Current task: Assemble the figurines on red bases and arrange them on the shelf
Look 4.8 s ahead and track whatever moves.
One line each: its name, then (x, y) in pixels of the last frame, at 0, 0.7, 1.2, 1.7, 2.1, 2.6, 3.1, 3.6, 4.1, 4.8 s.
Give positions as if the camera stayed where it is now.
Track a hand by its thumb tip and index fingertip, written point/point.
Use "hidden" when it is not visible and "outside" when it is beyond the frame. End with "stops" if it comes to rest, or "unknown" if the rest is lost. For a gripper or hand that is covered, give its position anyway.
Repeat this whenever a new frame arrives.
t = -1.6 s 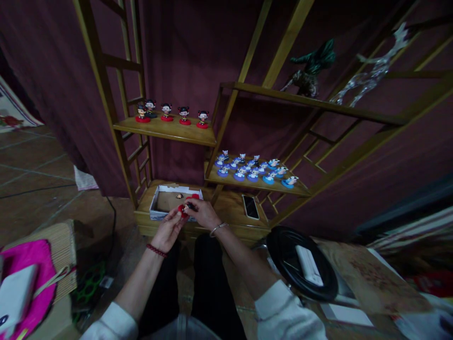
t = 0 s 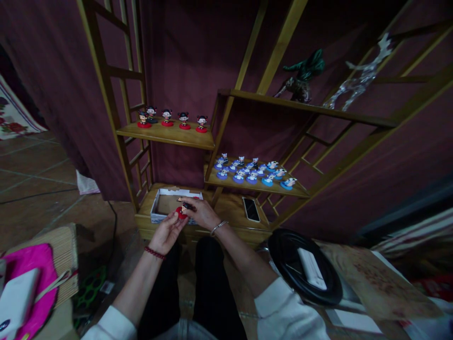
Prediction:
black-haired figurine on red base: (183, 212) (183, 212) (183, 211) (182, 205) (181, 201) (176, 192) (173, 183) (168, 173) (166, 155) (166, 131)
left hand: (179, 215)/(179, 211) (179, 214)/(180, 210) (179, 215)/(180, 210) (177, 211)/(177, 207) (176, 206)/(178, 202) (172, 196)/(176, 193) (166, 189)/(167, 187) (164, 178)/(161, 175) (161, 162)/(158, 157) (156, 145)/(158, 136)
right hand: (184, 210)/(179, 201) (184, 210)/(177, 203) (184, 210)/(178, 204) (182, 212)/(181, 192) (180, 210)/(180, 192) (175, 202)/(176, 181) (170, 194)/(173, 172) (166, 184)/(169, 162) (162, 165)/(165, 144) (162, 141)/(164, 121)

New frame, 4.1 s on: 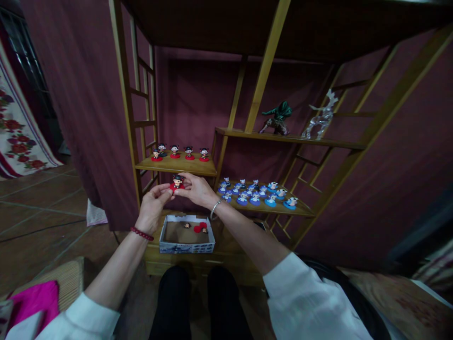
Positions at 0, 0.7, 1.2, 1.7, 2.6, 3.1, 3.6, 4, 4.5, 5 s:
black-haired figurine on red base: (177, 184) (176, 165) (176, 161) (176, 160) (174, 157) stops
left hand: (174, 191)/(171, 186) (169, 177)/(170, 169) (169, 175)/(175, 164) (171, 171)/(176, 163) (175, 166)/(173, 162) stops
right hand: (174, 193)/(176, 175) (174, 173)/(175, 157) (174, 168)/(175, 154) (174, 165)/(174, 151) (172, 162)/(174, 149) (171, 162)/(173, 150) (171, 162)/(172, 153) (171, 161)/(172, 155) stops

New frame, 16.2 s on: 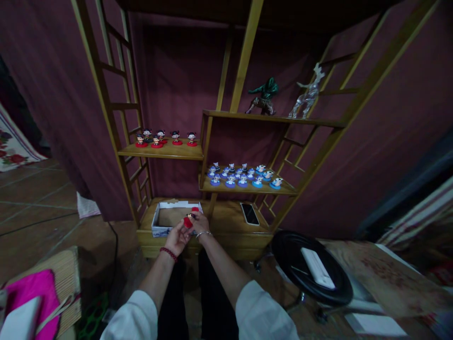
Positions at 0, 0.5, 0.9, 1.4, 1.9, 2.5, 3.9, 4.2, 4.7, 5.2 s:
small black-haired figurine: (192, 216) (195, 220) (197, 218) (197, 217) (197, 220) (197, 220) (196, 223) (195, 223) (193, 225) (193, 227)
round red base: (188, 222) (186, 227) (187, 225) (187, 222) (191, 223) (190, 223) (188, 226) (189, 227) (188, 231) (188, 233)
right hand: (190, 217)/(189, 214) (195, 221)/(195, 217) (198, 219)/(198, 218) (199, 218)/(199, 217) (198, 220)/(198, 218) (198, 221)/(198, 218) (194, 225)/(194, 217) (194, 226)/(193, 217) (193, 228)/(190, 220) (193, 230)/(190, 222)

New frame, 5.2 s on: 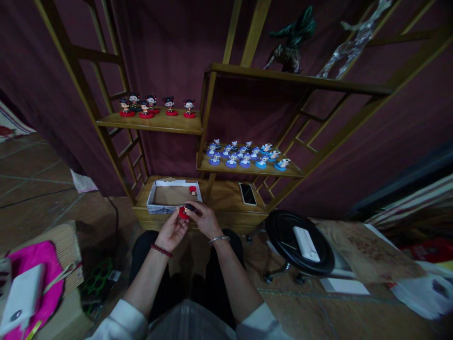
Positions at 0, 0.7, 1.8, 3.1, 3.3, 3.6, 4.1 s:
small black-haired figurine: (188, 209) (186, 212) (190, 215) stops
round red base: (183, 213) (183, 217) (185, 220) stops
left hand: (179, 208)/(184, 209) (179, 211)/(184, 213) (183, 213)/(187, 216) (184, 215)/(187, 217) stops
right hand: (188, 211)/(185, 203) (187, 215)/(183, 206) (189, 218)/(184, 211) (190, 219)/(186, 214) (191, 220)/(186, 212) stops

